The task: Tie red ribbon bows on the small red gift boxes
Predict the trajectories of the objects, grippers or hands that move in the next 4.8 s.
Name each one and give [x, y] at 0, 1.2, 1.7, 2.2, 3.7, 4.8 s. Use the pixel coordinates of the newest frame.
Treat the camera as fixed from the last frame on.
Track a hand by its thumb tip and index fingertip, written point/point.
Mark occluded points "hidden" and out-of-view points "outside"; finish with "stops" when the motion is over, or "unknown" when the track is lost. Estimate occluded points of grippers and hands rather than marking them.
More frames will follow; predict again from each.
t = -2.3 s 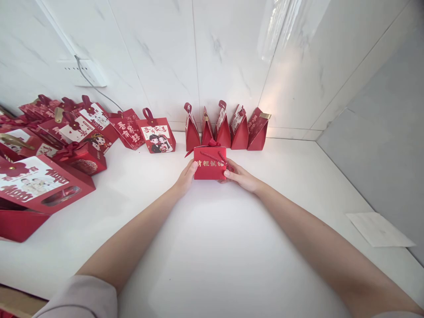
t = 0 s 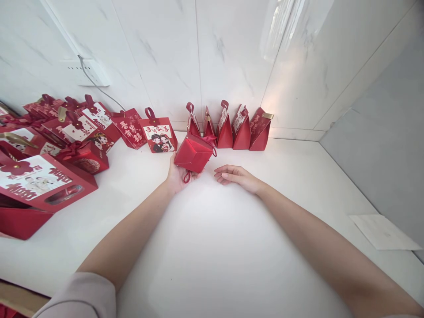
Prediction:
red gift box with bow and cord handles: [194, 154] [204, 160] [204, 175] [207, 186] [214, 185] [165, 212]
left hand: [176, 151]/[199, 156] [187, 159]/[200, 160] [186, 162]/[189, 164] [194, 177]/[194, 175] [194, 164]/[198, 153] [152, 214]/[155, 174]
right hand: [221, 175]/[215, 172] [226, 169]/[216, 167] [224, 179]/[220, 162] [229, 174]/[224, 167] [251, 184]/[251, 190] [237, 179]/[239, 180]

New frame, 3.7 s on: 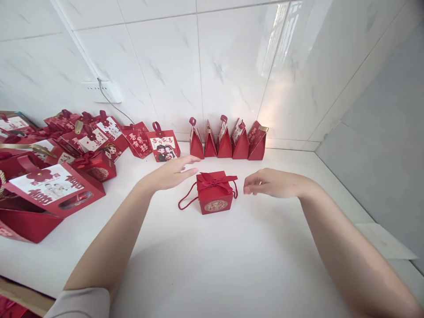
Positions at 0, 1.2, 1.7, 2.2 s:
red gift box with bow and cord handles: [215, 192] [170, 215] hidden hidden
left hand: [196, 172]/[200, 163] [160, 215]/[162, 181] unknown
right hand: [249, 191]/[249, 197] [236, 186]/[239, 188] stops

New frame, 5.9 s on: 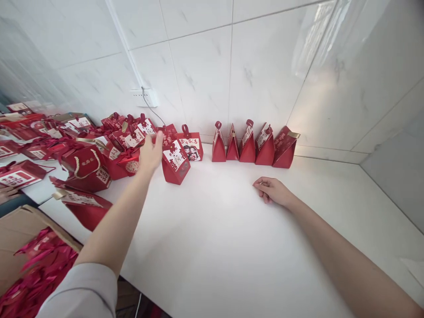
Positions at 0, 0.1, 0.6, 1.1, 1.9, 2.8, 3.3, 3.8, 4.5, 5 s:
square red gift box with ribbon bow: [126, 164] [126, 164] [126, 164] [126, 164] [126, 164] [126, 164] [126, 164] [179, 186] [311, 239] [290, 250]
red tapered box with white floral label: hidden [176, 162] [173, 147] [194, 139] [194, 135] stops
red tapered box with cartoon couple: [190, 148] [190, 148] [192, 144] [208, 140] [206, 137] stops
red tapered box with gold characters: [169, 136] [169, 136] [169, 136] [169, 136] [169, 136] [182, 135] [186, 135] stops
right hand: [254, 184]/[255, 188] [254, 184]/[255, 187] [254, 183]/[254, 186] [254, 182]/[254, 184] [269, 160]/[284, 156] [265, 160]/[282, 156] [280, 154]/[292, 153] [289, 157]/[294, 157] [312, 189]/[323, 206] [311, 252]/[306, 245]

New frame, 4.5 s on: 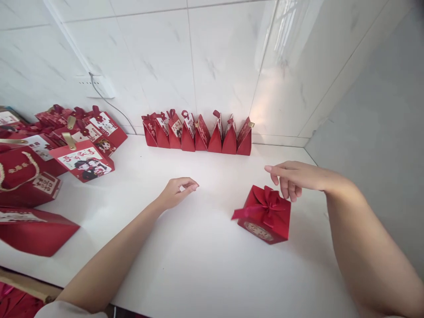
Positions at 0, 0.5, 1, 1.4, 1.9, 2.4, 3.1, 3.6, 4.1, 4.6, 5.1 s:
square red gift box with ribbon bow: [266, 215] [246, 227] [224, 195] [220, 197] [220, 198] [221, 198] [221, 198] [217, 204] [215, 204] stops
left hand: [195, 185]/[197, 189] [198, 186]/[203, 187] [202, 191]/[207, 183] [208, 202]/[213, 187] [215, 214]/[217, 203] [207, 198]/[210, 199] [211, 208]/[206, 207] [205, 204]/[198, 211] [201, 199]/[192, 204] [203, 203]/[193, 202] [203, 192]/[203, 187]
right hand: [265, 172]/[275, 186] [260, 225]/[258, 220] [255, 231]/[258, 227] [235, 224]/[227, 220] [243, 213]/[231, 220] [250, 191]/[260, 198] [253, 196]/[269, 205] [257, 220]/[265, 233] [253, 202]/[259, 206] [258, 203]/[257, 208] [233, 212]/[239, 207]

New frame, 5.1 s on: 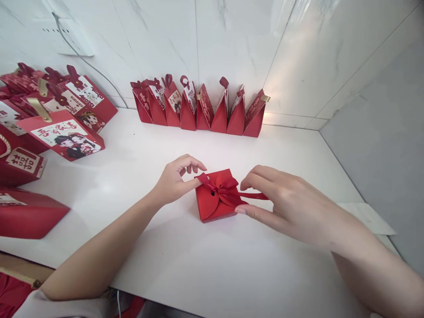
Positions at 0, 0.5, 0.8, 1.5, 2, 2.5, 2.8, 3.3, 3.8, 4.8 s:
left hand: [204, 178]/[204, 172] [202, 182]/[200, 186] [202, 181]/[193, 189] [201, 180]/[195, 183] [200, 178]/[199, 178] [201, 189]/[200, 192] [199, 181]/[200, 182] [202, 180]/[200, 180] [202, 180]/[201, 182] [206, 182]/[206, 184]
right hand: [242, 204]/[248, 197] [242, 194]/[244, 203] [242, 193]/[242, 203] [241, 195]/[238, 205] [238, 197]/[237, 205] [237, 196]/[236, 204] [234, 194]/[237, 203] [232, 196]/[243, 210] [236, 197]/[250, 206] [235, 225]/[252, 227]

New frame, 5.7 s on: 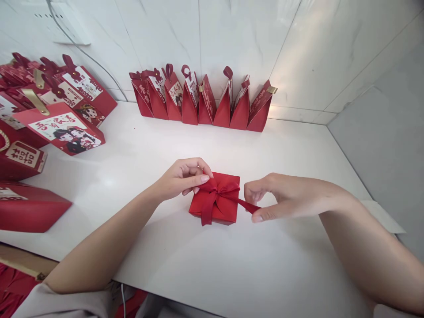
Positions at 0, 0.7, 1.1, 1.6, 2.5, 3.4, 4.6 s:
left hand: [209, 177]/[210, 179] [213, 178]/[211, 183] [214, 193]/[219, 193] [211, 192]/[217, 192] [210, 194]/[212, 193] [212, 203]/[215, 191] [211, 185]/[209, 185]
right hand: [255, 217]/[263, 212] [241, 196]/[235, 206] [232, 191]/[248, 206] [233, 198]/[254, 214] [251, 205]/[260, 215] [237, 176]/[235, 183] [232, 191]/[246, 202]

